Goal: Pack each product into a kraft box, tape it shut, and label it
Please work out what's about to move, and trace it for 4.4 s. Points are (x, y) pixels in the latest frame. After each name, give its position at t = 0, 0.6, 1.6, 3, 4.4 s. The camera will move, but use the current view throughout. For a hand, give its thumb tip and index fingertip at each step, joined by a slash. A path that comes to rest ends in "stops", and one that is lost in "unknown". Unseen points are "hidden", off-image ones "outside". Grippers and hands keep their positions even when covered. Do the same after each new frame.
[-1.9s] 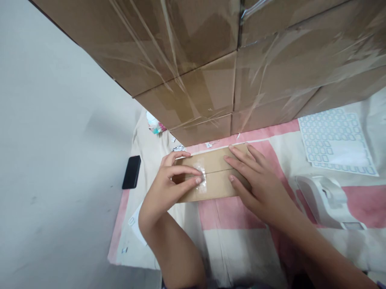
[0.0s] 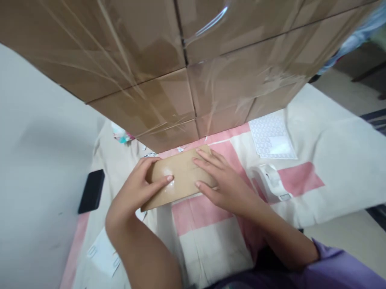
left hand: (173, 173)/(165, 163) (303, 213)/(309, 212) (252, 143)/(246, 136) (270, 152)/(272, 142) (265, 147)/(268, 147)
right hand: (202, 182)/(193, 162) (268, 146)/(280, 133) (314, 138)/(310, 138) (274, 150)/(272, 153) (284, 147)/(264, 150)

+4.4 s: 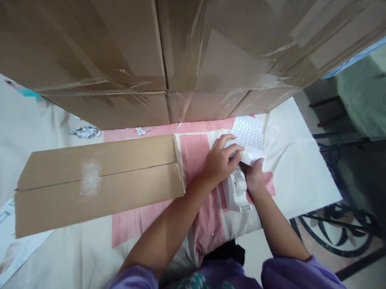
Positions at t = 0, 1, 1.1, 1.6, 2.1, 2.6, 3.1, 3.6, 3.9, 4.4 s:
kraft cardboard box: (101, 182) (101, 182) (101, 182) (101, 182) (101, 182) (101, 182) (101, 182) (101, 182) (132, 182) (134, 177)
small label sticker: hidden hidden hidden (228, 142) (224, 140) (233, 145) (244, 151) (303, 169) (203, 166) (182, 162)
left hand: (240, 152)/(244, 152) (230, 143)/(230, 148) (230, 143)/(230, 149) (225, 140)/(227, 146) (225, 139)/(226, 145) (234, 144)/(232, 147) (238, 147)/(236, 149) (285, 230)/(270, 196) (141, 151)/(136, 132) (141, 157)/(137, 136)
right hand: (258, 156)/(237, 152) (254, 148)/(250, 149) (252, 149)/(252, 149) (265, 152)/(268, 158) (270, 151)/(268, 154) (252, 153)/(256, 141) (248, 155)/(247, 151) (300, 172)/(298, 173) (209, 168)/(204, 169) (184, 168)/(177, 168)

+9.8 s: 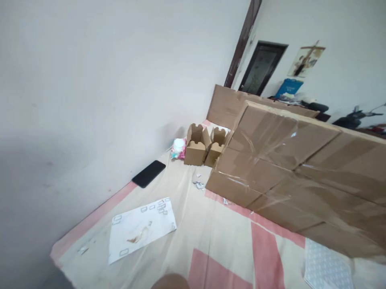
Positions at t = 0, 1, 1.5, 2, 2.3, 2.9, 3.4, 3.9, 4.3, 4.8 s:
kraft cardboard box: (197, 146) (197, 143) (201, 135) (219, 244) (246, 259) (271, 272) (268, 272) (269, 278) (269, 284) (274, 286)
pink and teal wipes pack: (179, 149) (174, 142) (171, 138) (189, 211) (207, 285) outside outside outside (259, 242) (250, 270)

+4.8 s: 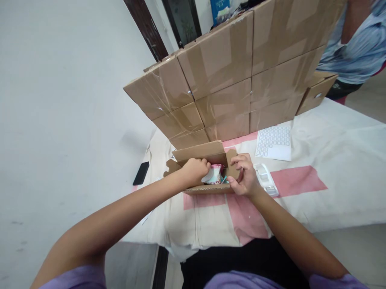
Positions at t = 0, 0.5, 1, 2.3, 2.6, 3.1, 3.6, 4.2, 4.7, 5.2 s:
kraft cardboard box: (204, 170) (204, 170) (202, 169) (206, 177) (203, 170) (203, 170) (203, 167) (202, 167) (202, 167) (194, 172)
pink and teal wipes pack: (212, 174) (214, 174) (208, 173) (204, 172) hidden hidden hidden hidden hidden (200, 168)
left hand: (203, 179)/(206, 168) (205, 181)/(206, 170) (194, 175)/(199, 161) (178, 175)/(177, 162) (178, 176)/(180, 177) (179, 172)/(181, 176) (183, 174)/(185, 173) (205, 181)/(202, 165) (204, 183)/(201, 163) (240, 205)/(247, 195)
right hand: (228, 176)/(236, 170) (228, 176)/(236, 171) (231, 176)/(230, 162) unknown

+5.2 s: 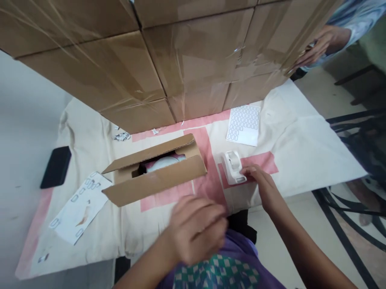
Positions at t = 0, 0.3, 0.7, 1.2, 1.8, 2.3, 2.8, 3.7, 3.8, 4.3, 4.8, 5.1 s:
strip of clear tape: hidden hidden hidden (242, 177) (239, 183) (239, 187) (240, 190) (240, 191) (241, 192) (241, 188) stops
left hand: (217, 218)/(228, 210) (248, 181)/(246, 157) (249, 184)/(240, 152) (250, 183)/(240, 153) (248, 179)/(240, 153) (246, 180)/(241, 153) (245, 181)/(241, 154) (242, 188)/(236, 154) (245, 186)/(236, 154) (245, 182)/(233, 154) (247, 182)/(232, 153) (250, 183)/(233, 154)
right hand: (250, 168)/(243, 175) (251, 172)/(240, 173) (249, 172)/(242, 173) (245, 170)/(240, 174) (240, 179)/(241, 184) (239, 186)/(241, 194) (242, 190)/(242, 198) (239, 188)/(238, 194) stops

